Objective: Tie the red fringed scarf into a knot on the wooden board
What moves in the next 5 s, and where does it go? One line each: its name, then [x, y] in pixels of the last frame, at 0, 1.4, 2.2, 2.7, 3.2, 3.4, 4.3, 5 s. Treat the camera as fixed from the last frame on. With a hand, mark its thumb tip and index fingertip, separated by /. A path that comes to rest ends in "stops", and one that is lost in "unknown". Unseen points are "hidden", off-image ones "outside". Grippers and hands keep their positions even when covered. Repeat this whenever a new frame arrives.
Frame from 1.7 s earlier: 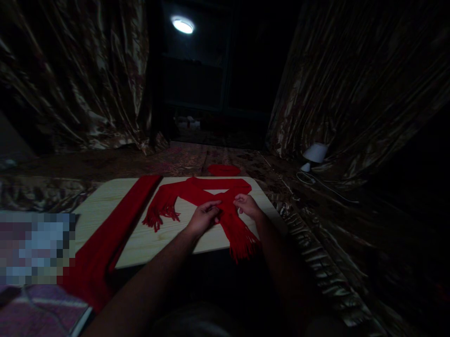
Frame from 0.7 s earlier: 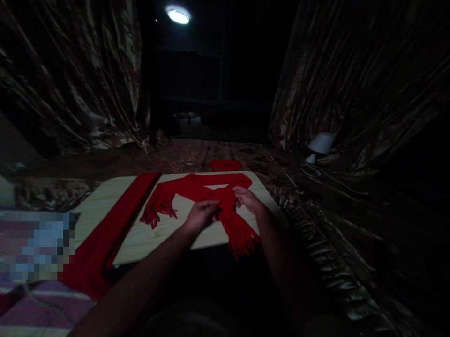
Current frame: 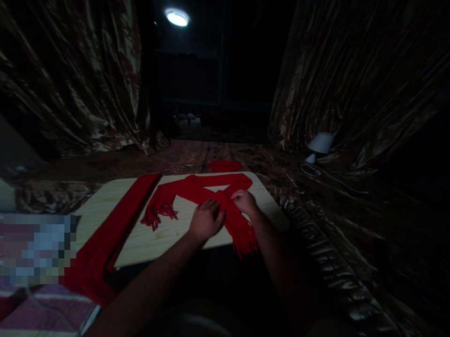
left hand: [224, 212]/[222, 203] [212, 215]/[206, 199] [210, 212]/[204, 196] [202, 225]/[201, 208] [199, 222]/[199, 211] stops
right hand: [237, 199]/[231, 199] [225, 208]/[218, 195] [237, 191]/[234, 184] [251, 195]/[251, 192] [257, 195]/[257, 192] [256, 195]/[256, 193] [230, 190]/[227, 190] [209, 198]/[215, 184]

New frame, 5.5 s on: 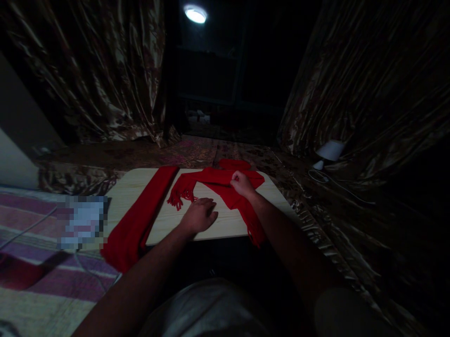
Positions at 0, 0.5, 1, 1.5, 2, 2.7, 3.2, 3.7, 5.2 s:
red fringed scarf: [225, 188] [222, 183] [230, 188] [229, 186] [237, 194] [234, 192] [234, 192] [231, 194] [230, 182]
left hand: [216, 213]/[217, 205] [216, 213]/[216, 204] [215, 213]/[216, 205] [216, 213]/[216, 205] [216, 212]/[217, 205] [216, 212]/[216, 204] [226, 196]/[223, 193] [222, 194]/[220, 195] [198, 189]/[193, 186]
right hand: [232, 182]/[230, 180] [219, 191]/[218, 189] [259, 169]/[256, 166] [218, 195]/[216, 192] [276, 173]/[271, 163] [239, 204]/[237, 192] [236, 206]/[236, 201] [240, 196]/[237, 199] [260, 185]/[263, 179]

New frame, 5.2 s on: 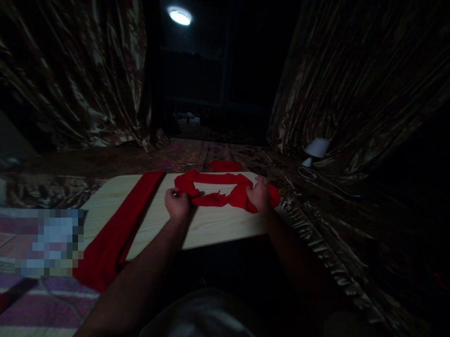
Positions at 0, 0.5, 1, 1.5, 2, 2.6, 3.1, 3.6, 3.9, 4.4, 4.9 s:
red fringed scarf: [219, 184] [220, 181] [218, 181] [213, 181] [213, 184] [214, 184] [214, 184] [214, 184] [215, 183] [216, 182] [210, 177]
left hand: [186, 194]/[180, 191] [191, 196]/[190, 194] [194, 197]/[195, 198] [192, 200]/[192, 196] [185, 199]/[187, 195] [186, 199]/[188, 195] [186, 199]/[188, 195] [186, 199]/[187, 196] [193, 199]/[188, 194] [192, 201]/[193, 194] [199, 203]/[195, 193]
right hand: [249, 186]/[253, 179] [210, 211]/[207, 208] [215, 234]/[208, 229] [206, 212]/[199, 200] [211, 224]/[218, 224] [194, 196]/[190, 195] [193, 195]/[193, 196] [238, 218]/[236, 219] [241, 228]/[236, 232] [201, 197]/[195, 191] [214, 180]/[209, 173]

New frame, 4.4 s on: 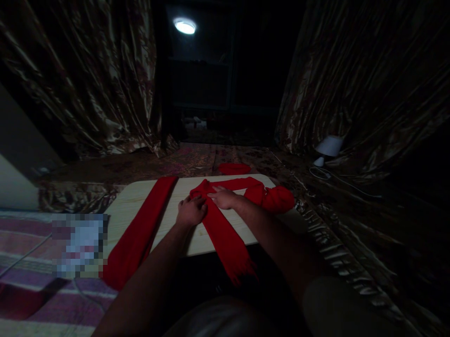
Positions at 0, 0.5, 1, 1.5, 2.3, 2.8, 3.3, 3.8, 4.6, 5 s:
red fringed scarf: [228, 186] [222, 181] [221, 176] [220, 180] [221, 189] [222, 190] [226, 189] [226, 189] [223, 183] [224, 183]
left hand: [205, 205]/[205, 199] [212, 207]/[207, 197] [208, 201]/[201, 195] [200, 201]/[193, 191] [200, 201]/[190, 192] [191, 199]/[192, 197] [195, 201]/[192, 196] [200, 198]/[194, 193] [199, 193]/[195, 189] [198, 193]/[195, 190]
right hand: [213, 201]/[207, 195] [226, 184]/[220, 177] [226, 179]/[222, 174] [231, 184]/[226, 179] [227, 199]/[225, 196] [205, 233]/[200, 220] [221, 223]/[223, 220] [223, 211]/[222, 208] [226, 195]/[225, 195] [224, 229]/[222, 233]

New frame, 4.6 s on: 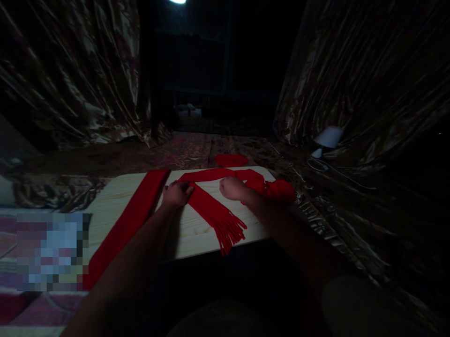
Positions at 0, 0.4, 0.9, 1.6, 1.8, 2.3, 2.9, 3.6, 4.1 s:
red fringed scarf: [219, 176] [220, 177] [221, 176] [222, 176] [221, 177] [223, 176] [224, 178] [228, 178] [229, 178]
right hand: [222, 189]/[221, 189] [221, 227]/[219, 232] unknown

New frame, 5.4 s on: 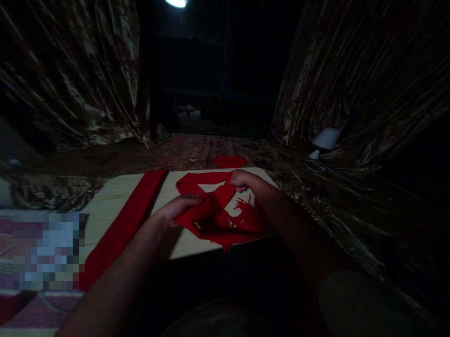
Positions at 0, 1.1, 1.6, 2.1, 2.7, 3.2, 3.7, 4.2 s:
red fringed scarf: [218, 200] [212, 201] [214, 202] [213, 202] [212, 203] [212, 203] [209, 198] [210, 197]
left hand: [202, 201]/[206, 199] [198, 210]/[202, 207] [198, 210]/[203, 209] [199, 207]/[202, 207] [192, 187]/[193, 187] [194, 188]/[196, 184] [185, 186]/[183, 183] [193, 187]/[190, 187]

